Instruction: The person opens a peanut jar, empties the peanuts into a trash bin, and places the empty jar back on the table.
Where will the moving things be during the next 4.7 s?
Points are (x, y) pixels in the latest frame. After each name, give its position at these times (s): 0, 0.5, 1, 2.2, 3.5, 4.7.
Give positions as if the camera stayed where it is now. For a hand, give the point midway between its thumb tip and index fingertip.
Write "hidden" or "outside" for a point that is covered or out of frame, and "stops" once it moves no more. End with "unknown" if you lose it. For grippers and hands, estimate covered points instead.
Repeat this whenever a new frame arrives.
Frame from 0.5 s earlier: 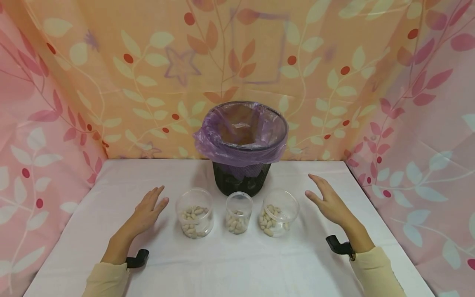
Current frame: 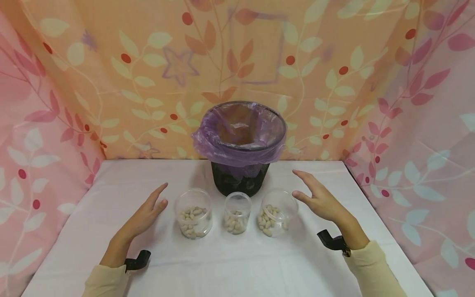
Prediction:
large clear plastic peanut jar: (194, 215) (194, 215) (194, 215) (194, 215) (190, 212) (207, 196)
clear round plastic jar lid: (192, 205) (192, 205) (192, 205) (192, 206) (187, 200) (206, 184)
left hand: (166, 192) (172, 194) (176, 200) (182, 210) (181, 206) (199, 191)
right hand: (293, 183) (270, 185) (243, 189) (201, 204) (195, 199) (216, 185)

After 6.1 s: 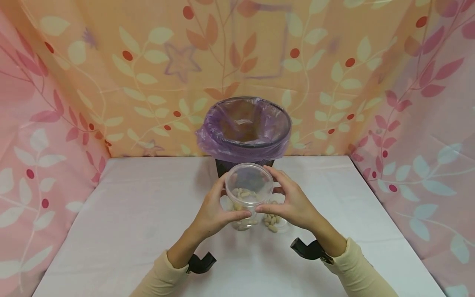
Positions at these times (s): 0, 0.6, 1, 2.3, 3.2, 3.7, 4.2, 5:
right hand: (258, 188) (261, 182) (243, 184) (236, 186) (236, 181) (240, 194) (237, 188) (237, 182)

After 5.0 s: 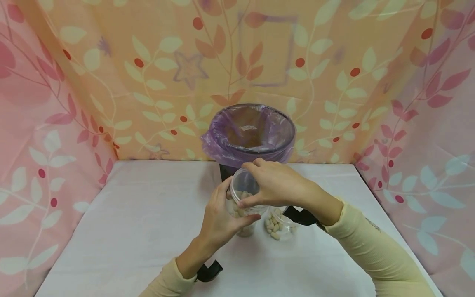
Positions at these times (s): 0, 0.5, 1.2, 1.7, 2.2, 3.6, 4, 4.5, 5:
large clear plastic peanut jar: (247, 197) (246, 205) (249, 211) (249, 210) (246, 206) (243, 200) stops
clear round plastic jar lid: (252, 186) (252, 193) (255, 198) (270, 185) (288, 172) (311, 168) (309, 172) (306, 178) (304, 183)
left hand: (246, 198) (248, 200) (250, 205) (243, 203) (239, 200) (236, 195) stops
right hand: (240, 186) (244, 197) (251, 205) (264, 189) (281, 175) (304, 164) (302, 166) (301, 172) (300, 177)

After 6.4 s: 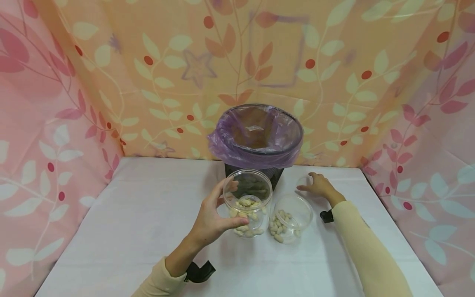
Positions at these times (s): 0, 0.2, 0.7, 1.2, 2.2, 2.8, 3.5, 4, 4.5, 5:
large clear plastic peanut jar: (248, 203) (248, 203) (248, 203) (248, 203) (247, 203) (245, 203) (242, 201) (231, 187) (201, 151) (181, 112)
left hand: (242, 197) (242, 197) (241, 198) (241, 199) (239, 199) (238, 199) (235, 196) (222, 184) (193, 146) (176, 103)
right hand: (304, 181) (306, 178) (311, 170) (315, 160) (313, 138) (305, 135) (299, 135) stops

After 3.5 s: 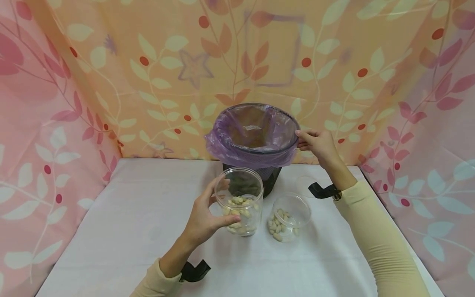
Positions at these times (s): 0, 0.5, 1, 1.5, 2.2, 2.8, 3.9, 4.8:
large clear plastic peanut jar: (240, 200) (228, 187) (198, 151) (178, 113) (180, 90) (186, 92) (208, 103) (210, 106)
left hand: (232, 196) (220, 183) (190, 146) (173, 103) (177, 89) (186, 87) (207, 104) (211, 108)

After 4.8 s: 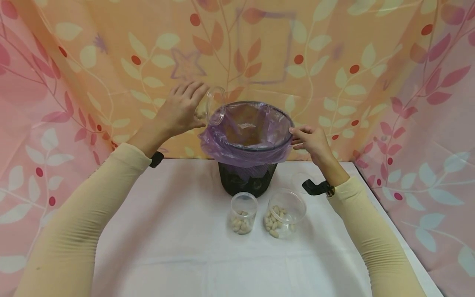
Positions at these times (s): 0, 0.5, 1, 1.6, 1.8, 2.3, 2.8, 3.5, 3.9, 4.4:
large clear plastic peanut jar: (203, 105) (203, 104) (205, 101) (207, 102) (206, 102) (207, 101) (209, 100) (209, 100) (207, 96) (214, 97)
left hand: (204, 106) (208, 106) (213, 106) (217, 106) (216, 106) (216, 107) (218, 105) (219, 105) (217, 103) (220, 101)

